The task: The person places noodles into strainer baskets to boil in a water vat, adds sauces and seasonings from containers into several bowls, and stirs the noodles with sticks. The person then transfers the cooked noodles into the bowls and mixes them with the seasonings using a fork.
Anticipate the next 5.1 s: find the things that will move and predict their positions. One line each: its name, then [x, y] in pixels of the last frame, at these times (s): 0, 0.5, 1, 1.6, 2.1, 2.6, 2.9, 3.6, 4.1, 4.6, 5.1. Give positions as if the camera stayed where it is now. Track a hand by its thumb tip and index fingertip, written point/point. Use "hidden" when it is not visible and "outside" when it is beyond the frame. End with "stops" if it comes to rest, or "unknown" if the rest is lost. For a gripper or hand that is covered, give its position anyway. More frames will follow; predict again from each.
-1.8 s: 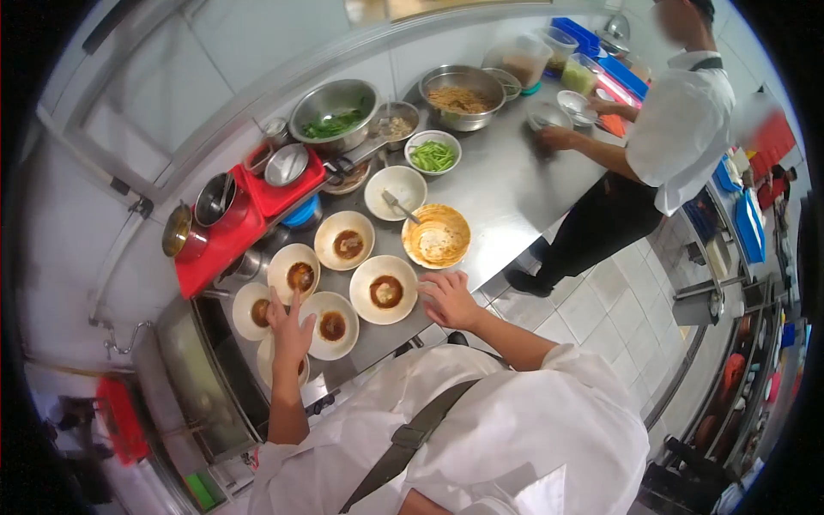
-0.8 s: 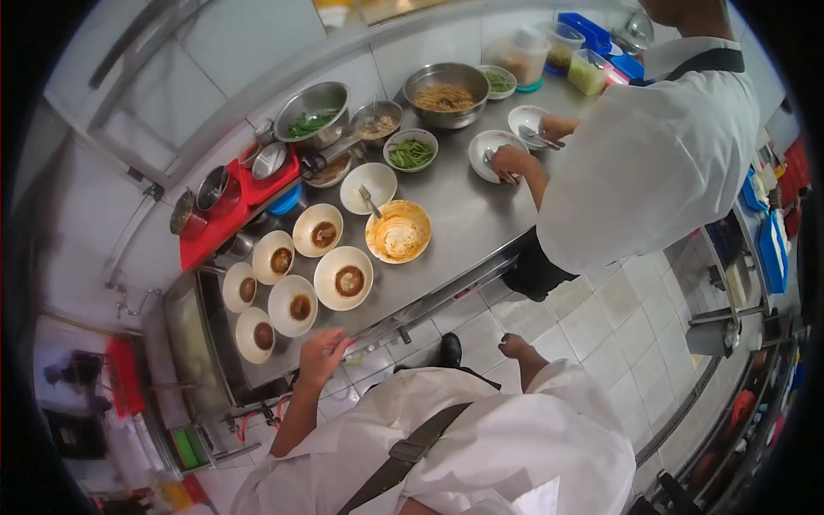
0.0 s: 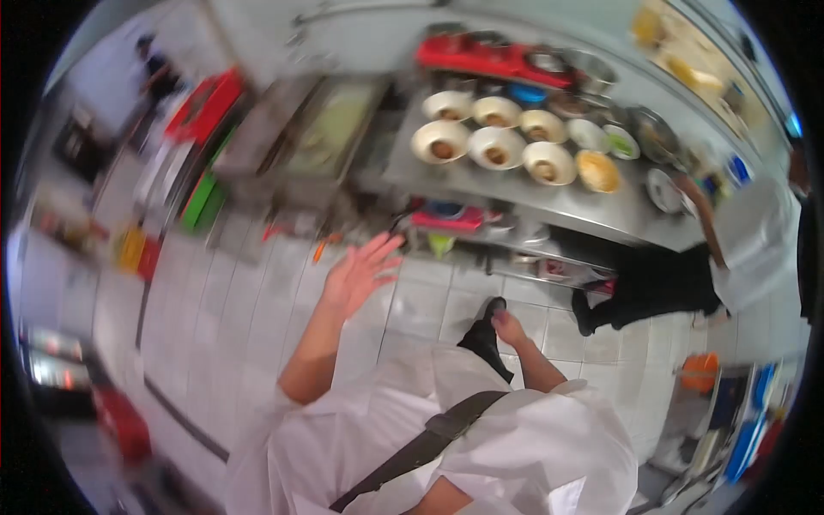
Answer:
left hand: [350, 241]/[388, 232] [319, 325]/[340, 304] [336, 348]/[307, 311] [327, 390]/[278, 318] [297, 319]/[269, 267] [307, 334]/[314, 262] [290, 360]/[298, 315] [295, 355]/[304, 347] [298, 388]/[299, 382] [288, 358]/[295, 351] [307, 388]/[303, 397]
right hand: [491, 315]/[494, 310] [303, 338]/[285, 311] [325, 281]/[311, 266] [284, 297]/[274, 251] [273, 346]/[256, 292] [268, 374]/[267, 307] [271, 390]/[227, 318] [267, 373]/[238, 360] [266, 397]/[264, 379] [471, 331]/[476, 336] [489, 342]/[494, 342]

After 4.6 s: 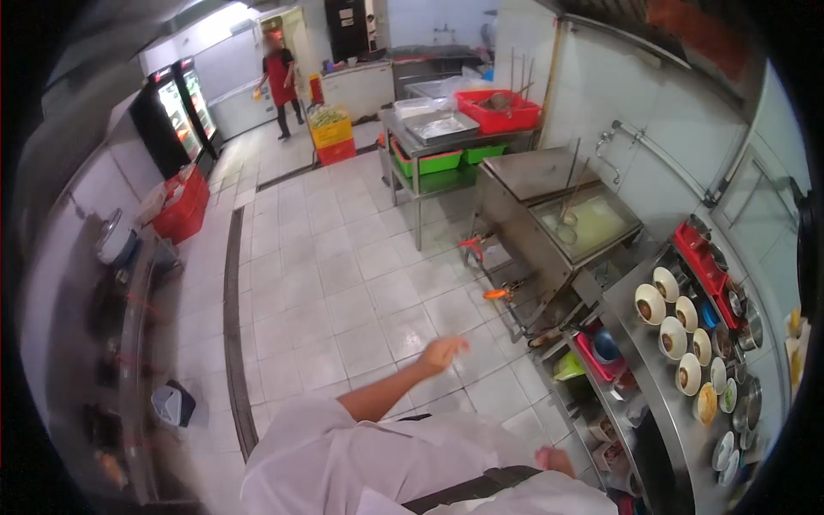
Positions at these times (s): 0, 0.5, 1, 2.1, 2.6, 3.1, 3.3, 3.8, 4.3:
left hand: [456, 343]/[463, 344] [395, 368]/[383, 370] [519, 383]/[515, 380] [479, 389]/[474, 389] [482, 390]/[476, 390] [486, 391]/[479, 391] [484, 390]/[477, 390] [472, 386]/[465, 386] [443, 379]/[436, 381]
right hand: [546, 444]/[545, 450] [550, 462]/[549, 465] outside [516, 507]/[528, 500] [521, 501]/[517, 508] [508, 505]/[507, 510] [507, 509]/[507, 512] [507, 504]/[507, 505] [512, 502]/[518, 502]

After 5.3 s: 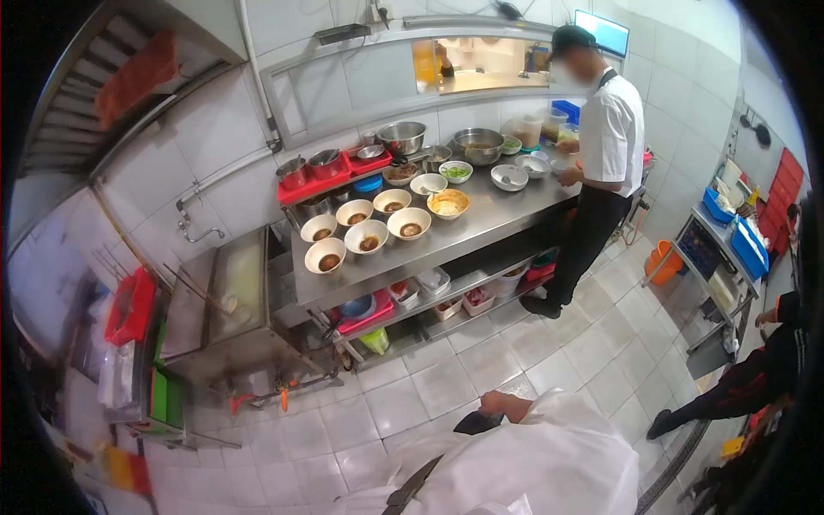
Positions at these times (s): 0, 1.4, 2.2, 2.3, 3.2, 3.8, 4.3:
long metal stirring stick: hidden hidden hidden hidden hidden [280, 281] [239, 278]
left hand: [361, 473]/[364, 476] [332, 413]/[337, 409] [342, 413]/[341, 411] [335, 407]/[335, 405] [308, 438]/[311, 439] [209, 301]/[198, 296] [209, 277]/[212, 263]
right hand: [477, 408]/[484, 405] [498, 408]/[506, 406] [438, 355]/[445, 354] [434, 353]/[441, 351] [307, 317]/[306, 319] [281, 287]/[283, 285] [231, 273]/[236, 280]

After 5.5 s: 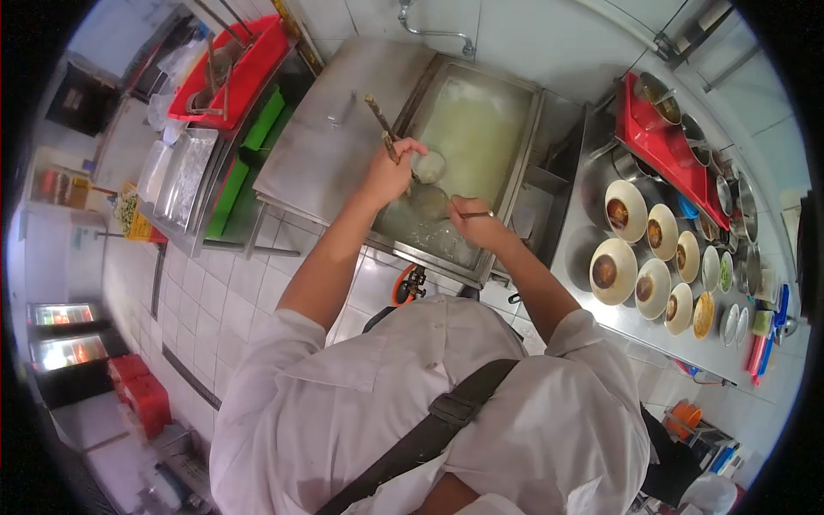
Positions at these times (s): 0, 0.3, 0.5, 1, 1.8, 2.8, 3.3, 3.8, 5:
strainer basket with light wooden handle: [429, 202] [429, 203] [429, 207] [429, 207] [422, 214] [432, 219] [431, 219] [430, 219] [426, 229]
strainer basket with dark wooden handle: [429, 166] [428, 168] [429, 168] [428, 169] [420, 176] [425, 181] [425, 181] [424, 183] [420, 192]
long metal stirring stick: [469, 215] [467, 219] [451, 202] [454, 225] [458, 173] [462, 187] [474, 206] [479, 242] [446, 180]
left hand: [404, 151]/[422, 151] [404, 153]/[420, 154] [410, 156]/[425, 159] [407, 156]/[422, 159] [372, 179]/[378, 188] [413, 189]/[413, 196] [414, 187]/[412, 194] [409, 184]/[409, 192] [406, 193]/[403, 202]
right hand: [449, 200]/[453, 204] [445, 209]/[448, 209] [437, 197]/[440, 197] [443, 211]/[446, 214] [447, 159]/[448, 167] [445, 179]/[451, 182] [475, 199]/[477, 204] [460, 230]/[464, 232] [439, 175]/[447, 178]

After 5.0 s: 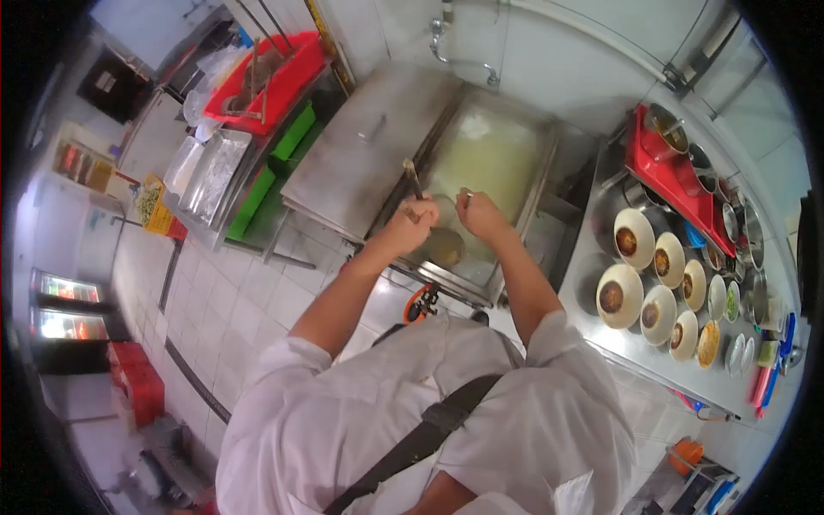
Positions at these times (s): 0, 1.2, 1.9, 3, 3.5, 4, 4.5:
strainer basket with light wooden handle: [443, 247] [442, 244] [447, 247] [442, 207] [439, 228] [429, 224] [429, 224]
strainer basket with dark wooden handle: [440, 211] [438, 210] [443, 211] [464, 172] [455, 193] stops
long metal stirring stick: [465, 200] [479, 261] [494, 251] [553, 265] [486, 242] [517, 243] [554, 248]
left hand: [428, 208]/[425, 216] [417, 198]/[416, 208] [426, 206]/[426, 214] [460, 148]/[458, 154] [444, 183]/[448, 167] [400, 298]/[403, 306] [401, 293]/[419, 291]
right hand: [460, 194]/[467, 198] [464, 250]/[469, 252] [486, 239]/[491, 241] [563, 247]/[553, 259] [478, 222]/[479, 231] [517, 226]/[513, 239] [566, 241]/[561, 249]

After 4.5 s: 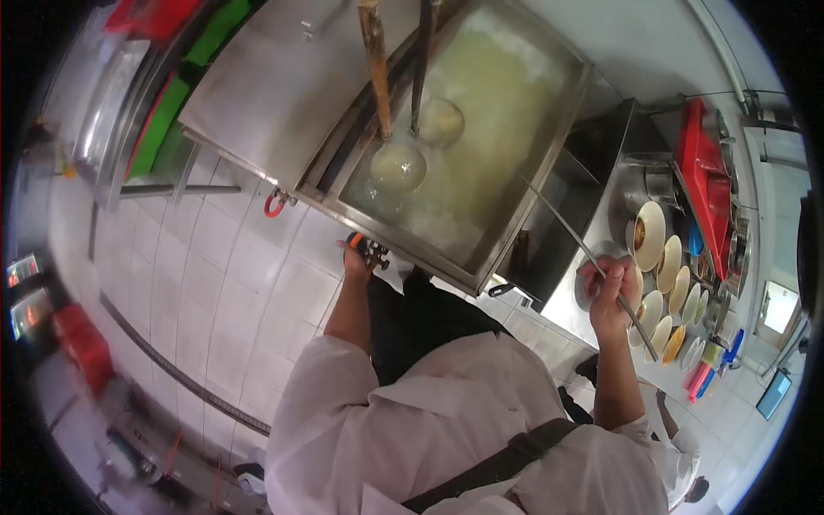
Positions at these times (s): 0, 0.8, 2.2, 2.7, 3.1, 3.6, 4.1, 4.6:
strainer basket with light wooden handle: [398, 166] [398, 166] [471, 130] [478, 143] [488, 148] [473, 152] [477, 152] [476, 145]
strainer basket with dark wooden handle: [439, 124] [439, 124] [539, 126] [532, 133] [536, 128] [541, 122] [546, 135] [542, 119]
long metal stirring stick: [595, 261] [510, 147] [630, 160] [571, 187] [592, 185] [670, 219] [629, 153] [653, 191]
orange valve handle: [358, 245] [368, 258] stops
left hand: [344, 234]/[365, 230] [366, 178]/[336, 86] [745, 159]/[699, 155] [718, 168]/[695, 155] [744, 153]/[717, 147] [736, 139]/[702, 139] [749, 166]/[702, 166] [740, 122]/[688, 123]
right hand: [617, 262]/[602, 262] [492, 123]/[496, 134] [632, 131]/[615, 149] [556, 160]/[551, 160] [589, 155]/[570, 157] [663, 194]/[646, 201] [612, 131]/[602, 141] [672, 169]/[649, 182]

